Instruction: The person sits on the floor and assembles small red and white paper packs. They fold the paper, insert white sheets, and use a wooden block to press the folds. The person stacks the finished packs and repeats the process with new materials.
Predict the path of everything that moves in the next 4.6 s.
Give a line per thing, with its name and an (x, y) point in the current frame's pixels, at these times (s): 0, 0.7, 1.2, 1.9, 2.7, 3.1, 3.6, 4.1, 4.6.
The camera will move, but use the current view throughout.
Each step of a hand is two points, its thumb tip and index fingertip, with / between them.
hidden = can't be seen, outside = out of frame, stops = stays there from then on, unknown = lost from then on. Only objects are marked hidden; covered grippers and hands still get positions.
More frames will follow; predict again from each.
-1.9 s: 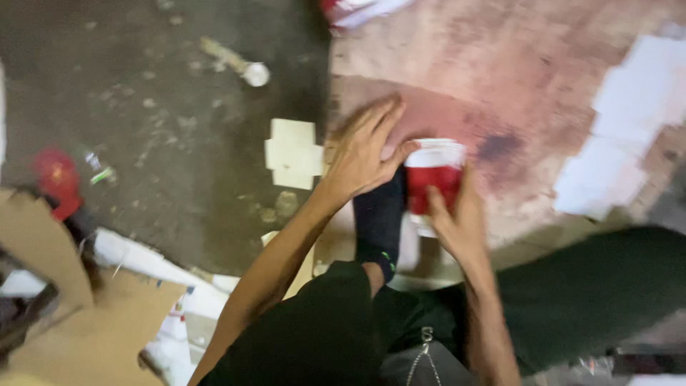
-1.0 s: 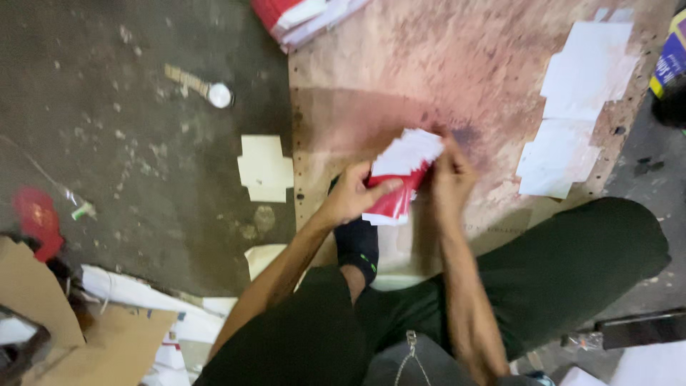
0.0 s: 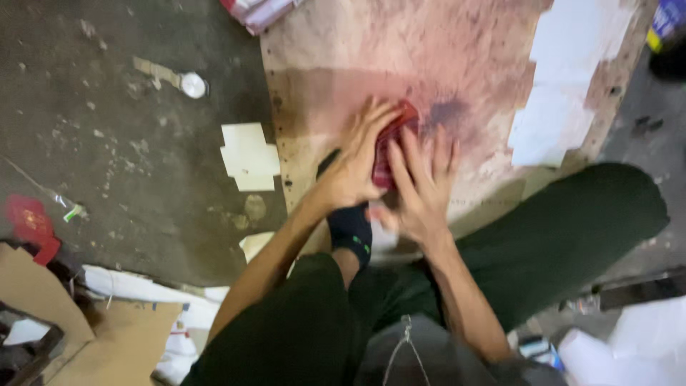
stack of narrow red and white paper blanks: (392, 145) (376, 164) (364, 102) (373, 97) (375, 145) (351, 142) (362, 157) (372, 146) (373, 150)
left hand: (391, 182)/(389, 113) (373, 160)/(368, 123) (366, 152)/(322, 80) (349, 130)/(346, 89) (373, 145)/(344, 97) (346, 147)/(349, 133) (356, 150)/(351, 132) (353, 132)/(353, 124) (361, 151)/(359, 139)
right hand: (367, 213)/(394, 141) (416, 114)/(423, 91) (367, 136)/(424, 77) (372, 160)/(359, 133) (374, 154)/(428, 106) (375, 186)/(368, 146) (380, 173)/(413, 132) (374, 160)/(409, 116) (378, 167)/(393, 127)

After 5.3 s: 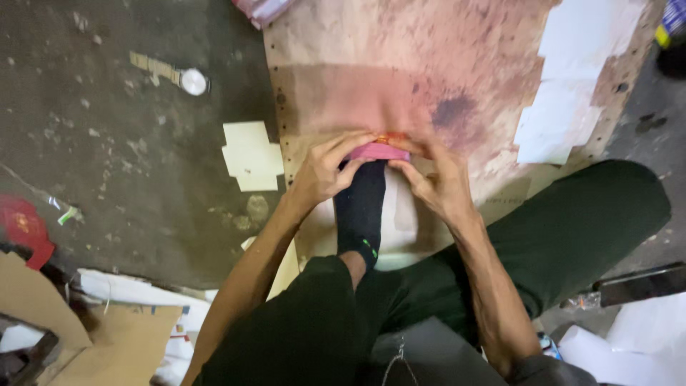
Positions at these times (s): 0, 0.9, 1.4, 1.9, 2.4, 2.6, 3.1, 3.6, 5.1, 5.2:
stack of narrow red and white paper blanks: (379, 149) (384, 147) (396, 146) (389, 146) (402, 89) (403, 92) (401, 87) (404, 86) (521, 29) (515, 31)
left hand: (372, 159)/(375, 129) (377, 143)/(383, 122) (380, 150)/(386, 138) (381, 140)/(385, 123) (356, 119)/(372, 88) (358, 116)/(375, 87) (362, 114)/(374, 88) (361, 112)/(371, 88) (515, 30)/(503, 20) (509, 32)/(496, 23)
right hand: (394, 166)/(429, 108) (393, 139)/(406, 115) (391, 141)/(399, 121) (422, 115)/(429, 79) (429, 104)/(457, 74) (432, 99)/(449, 76) (431, 81)/(433, 72) (435, 77)/(465, 42) (484, 63)/(568, 10) (479, 69)/(562, 15)

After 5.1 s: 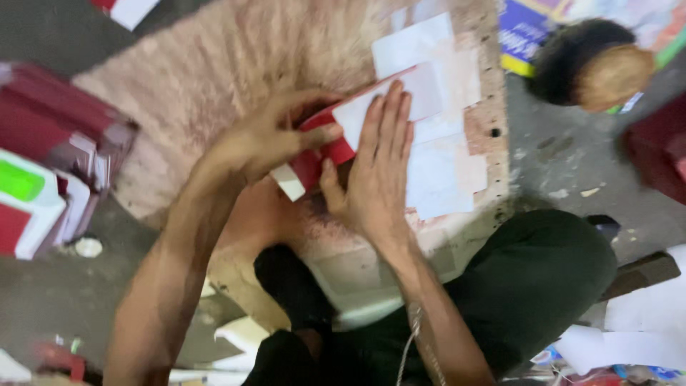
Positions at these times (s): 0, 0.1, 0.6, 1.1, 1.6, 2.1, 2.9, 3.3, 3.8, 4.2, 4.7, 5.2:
stack of narrow red and white paper blanks: (354, 123) (352, 123) (362, 122) (354, 139) (353, 127) (358, 126) (363, 132) (359, 134) (351, 150) (349, 149) (351, 166) (353, 132)
round black brush with wooden handle: (595, 66) (595, 66) (595, 66) (595, 66) (595, 66) (595, 66) (595, 66) outside (535, 122) (424, 146) (454, 125) (583, 92)
left hand: (339, 136)/(341, 107) (337, 136)/(338, 109) (335, 158)/(351, 131) (342, 176)/(344, 149) (338, 170)/(371, 133) (328, 171)/(369, 136) (336, 167)/(346, 132) (339, 182)/(342, 147) (336, 172)/(326, 127) (342, 168)/(301, 110) (353, 172)/(308, 101) (323, 152)/(308, 92)
right hand: (334, 163)/(385, 101) (335, 165)/(386, 102) (339, 154)/(401, 103) (378, 146)/(435, 107) (404, 136)/(443, 117) (420, 121)/(450, 102) (565, 130)/(649, 106) outside (494, 144)/(528, 91) (367, 174)/(398, 138) (416, 138)/(448, 111) (552, 86)/(578, 54)

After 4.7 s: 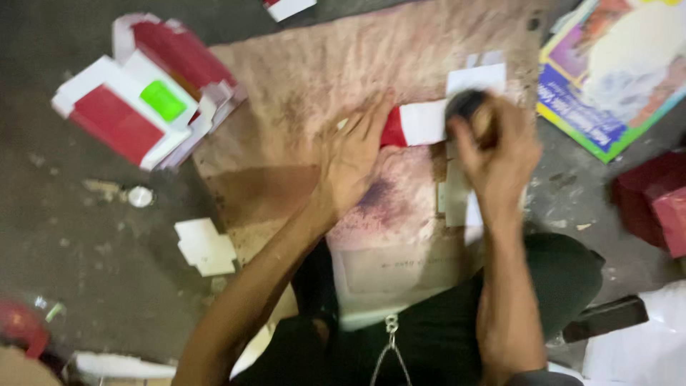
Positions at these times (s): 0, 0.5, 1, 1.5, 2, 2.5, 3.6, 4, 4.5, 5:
stack of narrow red and white paper blanks: (407, 124) (401, 107) (400, 100) (389, 115) (410, 119) (412, 110) (411, 103) (417, 110) (413, 123) (419, 124)
round black brush with wooden handle: (474, 118) (577, 100) (436, 112) (423, 90) (497, 106) (440, 140) (449, 131) (618, 93) (613, 102) (613, 102)
left hand: (403, 134)/(387, 63) (369, 125)/(374, 66) (405, 130)/(381, 64) (365, 137)/(368, 76) (383, 125)/(378, 63) (394, 138)/(405, 87) (396, 138)/(370, 79) (399, 146)/(390, 117) (384, 125)/(383, 95) (378, 128)/(393, 97)
right hand: (453, 115)/(485, 90) (557, 83)/(576, 60) (422, 121)/(452, 80) (408, 107)/(443, 77) (465, 99)/(490, 67) (432, 131)/(459, 106) (430, 132)/(461, 108) (593, 87)/(624, 79) (425, 134)/(501, 85) (409, 149)/(501, 89)

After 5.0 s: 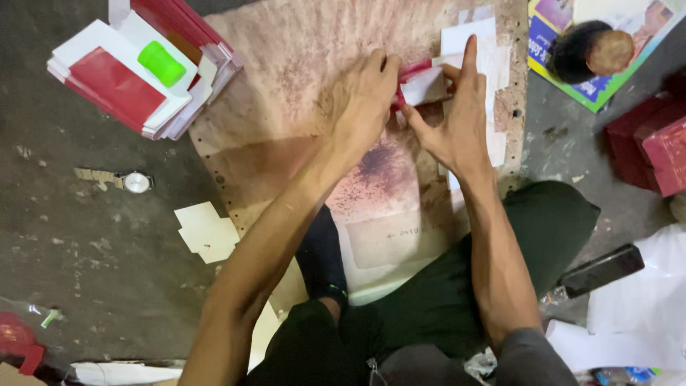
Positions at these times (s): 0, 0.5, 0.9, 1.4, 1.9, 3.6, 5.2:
stack of narrow red and white paper blanks: (413, 86) (410, 82) (416, 77) (423, 70) (429, 92) (389, 101) hidden
red and white paper strip: hidden hidden (428, 97) (564, 56) (549, 69) hidden hidden
stack of wide red and white paper blanks: hidden hidden hidden hidden hidden outside (60, 91)
left hand: (375, 95)/(389, 65) (382, 84)/(387, 66) (425, 102)/(409, 65) (405, 73)/(395, 56) (417, 132)/(413, 99) (54, 137)/outside (61, 71)/(6, 69)
right hand: (405, 109)/(484, 44) (417, 100)/(462, 46) (437, 110)/(437, 94) (572, 67)/(574, 82) (553, 90)/(558, 84) (409, 79)/(404, 62) (131, 129)/(128, 93)

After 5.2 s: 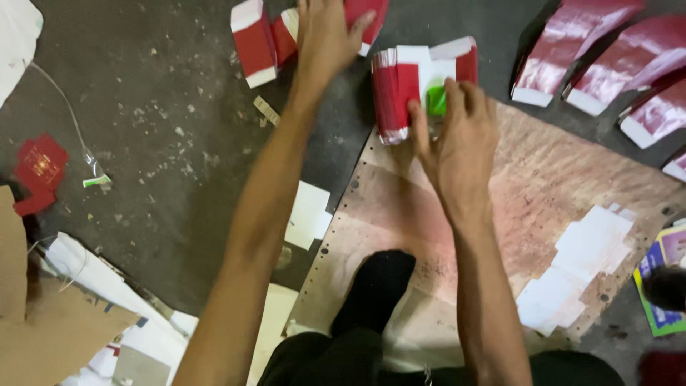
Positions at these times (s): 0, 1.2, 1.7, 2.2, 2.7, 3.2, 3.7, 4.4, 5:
stack of wide red and white paper blanks: (364, 21) (456, 200) (487, 248) (479, 234) (490, 234) (490, 251) (496, 238) (536, 259) (543, 248)
left hand: (383, 10)/outside (447, 216)/(428, 176) (452, 264)/(478, 249) (466, 234)/(483, 221) (475, 238)/(474, 216) (467, 258)/(468, 246) (475, 247)/(470, 234) (512, 262)/(517, 243) (515, 253)/(531, 238)
right hand: (417, 102)/(451, 80) (436, 223)/(451, 209) (461, 259)/(523, 249) (470, 237)/(504, 225) (474, 245)/(493, 234) (502, 266)/(500, 263) (507, 255)/(513, 255) (527, 265)/(551, 271) (534, 259)/(549, 259)

